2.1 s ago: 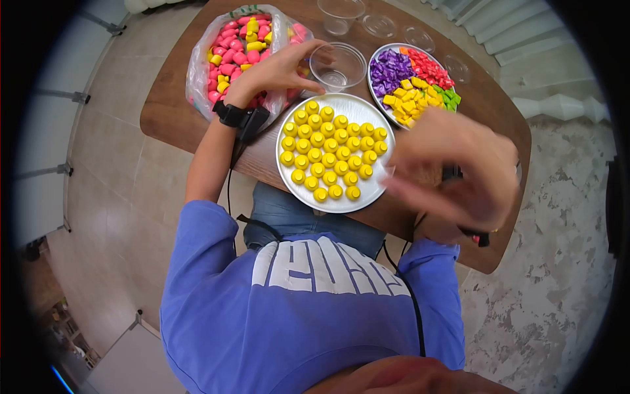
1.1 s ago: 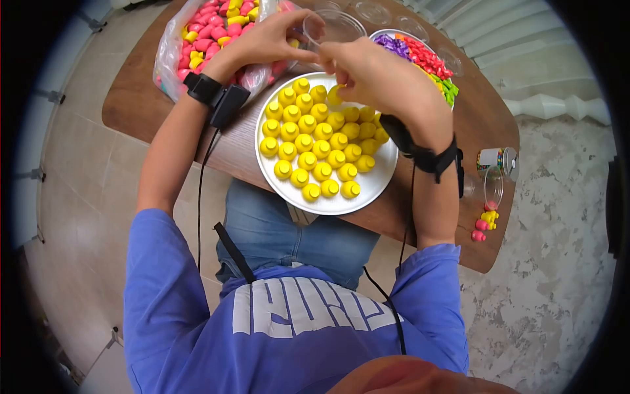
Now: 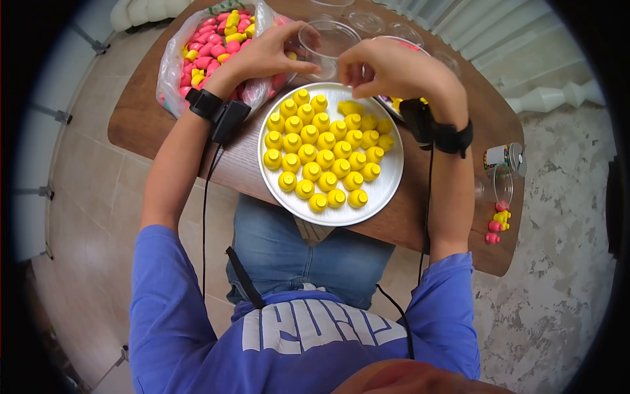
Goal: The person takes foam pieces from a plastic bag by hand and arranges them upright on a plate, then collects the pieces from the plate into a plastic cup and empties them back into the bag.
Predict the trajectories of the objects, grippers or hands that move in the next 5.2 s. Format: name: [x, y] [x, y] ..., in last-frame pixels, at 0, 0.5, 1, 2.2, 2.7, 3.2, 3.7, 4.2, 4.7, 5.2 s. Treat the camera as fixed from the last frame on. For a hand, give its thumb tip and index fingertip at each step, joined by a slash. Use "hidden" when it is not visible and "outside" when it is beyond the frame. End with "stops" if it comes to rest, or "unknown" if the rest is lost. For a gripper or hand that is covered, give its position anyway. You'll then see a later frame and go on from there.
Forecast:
yellow foam piece: [349, 107] [354, 104] [337, 67] [332, 72] [333, 72] [337, 74] [336, 75] [333, 73] [331, 70] [332, 75]
yellow foam piece: [353, 121] [353, 121] [353, 121] [352, 120] [344, 91] [337, 55] [338, 67] stops
yellow foam piece: [339, 129] [339, 129] [339, 129] [339, 129] [339, 129] [339, 129] [339, 129] [338, 129] [336, 86] [327, 56]
right hand: [356, 90]/[354, 79] [335, 97]/[331, 82] [327, 55]/[330, 41] [358, 121]/[346, 93] [358, 91]/[356, 78] [345, 49]/[345, 43] [346, 49]/[346, 45] [348, 123]/[339, 105] [351, 86]/[349, 74] [335, 50]/[334, 43]

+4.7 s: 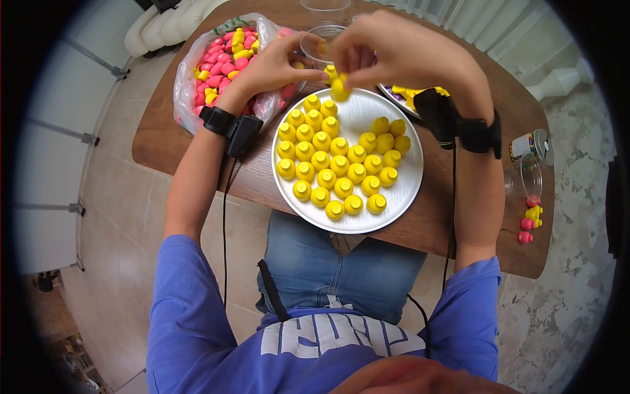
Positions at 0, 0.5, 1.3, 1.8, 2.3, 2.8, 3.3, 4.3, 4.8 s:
clear plastic cup: [322, 49] [329, 58] [328, 41] [329, 41] [338, 48] [338, 47] [335, 58] [337, 60] [338, 49]
yellow foam piece: [340, 89] [332, 61] hidden hidden hidden hidden hidden hidden hidden
yellow foam piece: [329, 108] [329, 108] [331, 99] [334, 101] [340, 41] [351, 51] [343, 59] [347, 54] [350, 51]
yellow foam piece: [312, 102] [312, 102] [312, 102] [312, 102] [312, 102] [312, 102] [312, 102] [309, 76] [340, 38]
left hand: [323, 77]/[323, 47] [323, 82]/[328, 47] [319, 76]/[325, 41] [320, 70]/[320, 31] [324, 60]/[325, 36] [323, 60]/[327, 38] [319, 66]/[323, 40] [314, 69]/[322, 40] [323, 65]/[324, 42]
right hand: [353, 86]/[350, 74] [337, 54]/[335, 47] [343, 100]/[327, 90] [340, 98]/[335, 88] [353, 30]/[356, 27] [362, 39]/[361, 39] [320, 76]/[315, 65] [320, 72]/[315, 64] [348, 28]/[349, 23]

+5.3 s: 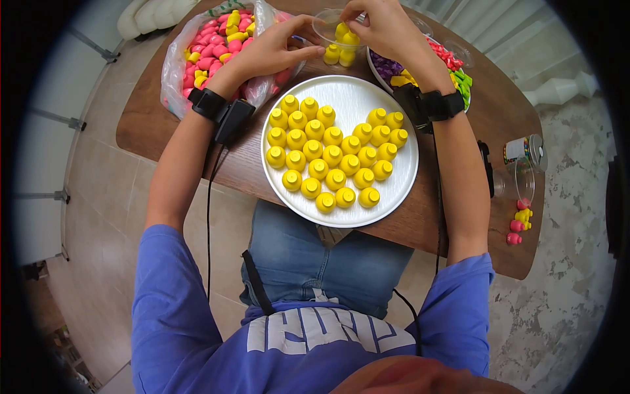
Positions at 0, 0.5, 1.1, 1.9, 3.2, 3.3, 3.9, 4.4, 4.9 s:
clear plastic cup: [336, 42] [334, 47] [337, 41] [335, 37] outside outside outside [226, 0] [221, 5]
yellow foam piece: [308, 106] [308, 106] [307, 68] [336, 37] hidden hidden hidden hidden hidden
right hand: [353, 21]/[352, 17] [314, 79]/[310, 69] [319, 63]/[320, 52] [344, 32]/[352, 25] [327, 14]/outside [328, 15]/outside [340, 17]/outside [324, 21]/[324, 1] [320, 24]/[324, 16]

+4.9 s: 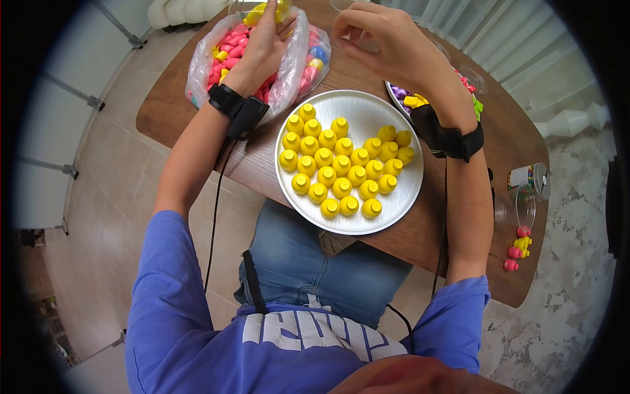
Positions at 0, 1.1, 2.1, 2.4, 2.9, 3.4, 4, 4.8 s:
clear plastic cup: [254, 10] [247, 16] [318, 26] [346, 49] [346, 53] [348, 56] [348, 47] [365, 50]
yellow foam piece: [340, 126] [340, 126] [343, 107] [354, 33] [359, 60] [353, 78] [357, 71] [361, 63]
yellow foam piece: [307, 112] [307, 112] [307, 112] [307, 112] [307, 112] [307, 112] [312, 109] [387, 21]
left hand: [272, 0]/[296, 10] outside/[290, 13] [335, 33]/outside [345, 76]/[345, 41] [343, 84]/[348, 51] [341, 86]/[348, 54] [331, 76]/[340, 49] [355, 75]/[363, 50]
right hand: [343, 41]/[347, 34] [339, 57]/[338, 48] [350, 98]/[348, 93] [371, 31]/[366, 20] [370, 51]/[367, 47] [363, 62]/[363, 57] [320, 113]/[312, 107] [403, 17]/[405, 16]

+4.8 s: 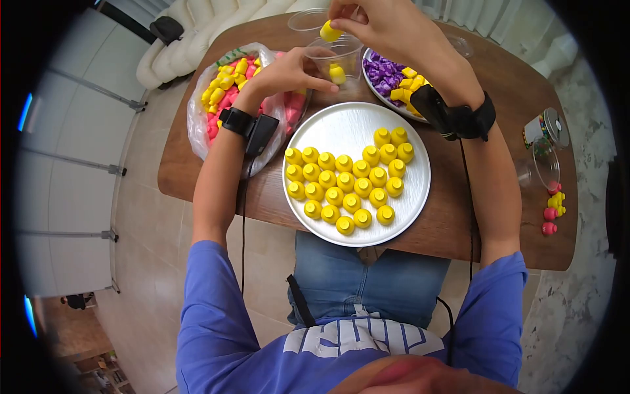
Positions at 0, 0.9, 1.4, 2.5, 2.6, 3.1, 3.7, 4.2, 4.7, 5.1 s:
clear plastic cup: [335, 61] [336, 73] [331, 63] [347, 77] [347, 77] [344, 86] [344, 61] [345, 68] stops
yellow foam piece: [331, 31] [345, 90] [350, 75] hidden hidden hidden hidden hidden hidden hidden
yellow foam piece: [293, 157] [293, 157] [293, 157] [293, 157] [293, 157] [293, 157] [294, 159] [330, 51] [347, 79] [348, 80]
left hand: [333, 89]/[334, 60] [335, 104]/[345, 67] [335, 90]/[339, 57] [338, 105]/[351, 78] [338, 104]/[350, 76] [329, 103]/[338, 84] [340, 86]/[343, 63] [339, 90]/[343, 64] stops
right hand: [342, 20]/[345, 17] [343, 72]/[340, 68] [338, 55]/[342, 50] [359, 85]/[354, 77] [352, 87]/[355, 79] [293, 86]/[295, 73] [299, 154]/[290, 150] [341, 41]/[343, 35] [354, 65]/[349, 58] [326, 64]/[324, 58]

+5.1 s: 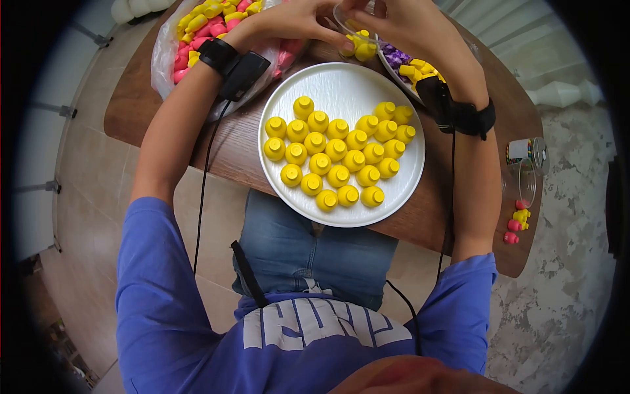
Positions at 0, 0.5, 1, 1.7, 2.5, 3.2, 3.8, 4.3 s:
clear plastic cup: [360, 28] [361, 12] [360, 28] [360, 28] [362, 27] [358, 28] stops
yellow foam piece: [303, 107] [305, 93] [366, 26] [365, 27] [386, 28] [369, 34] [366, 23] [358, 30]
right hand: [357, 11]/[355, 6] [311, 91]/[303, 76] [373, 19]/[372, 10] [375, 17]/[374, 8] [394, 17]/[401, 13] [383, 27]/[386, 22] [385, 13]/[389, 14] [377, 15]/[382, 20]

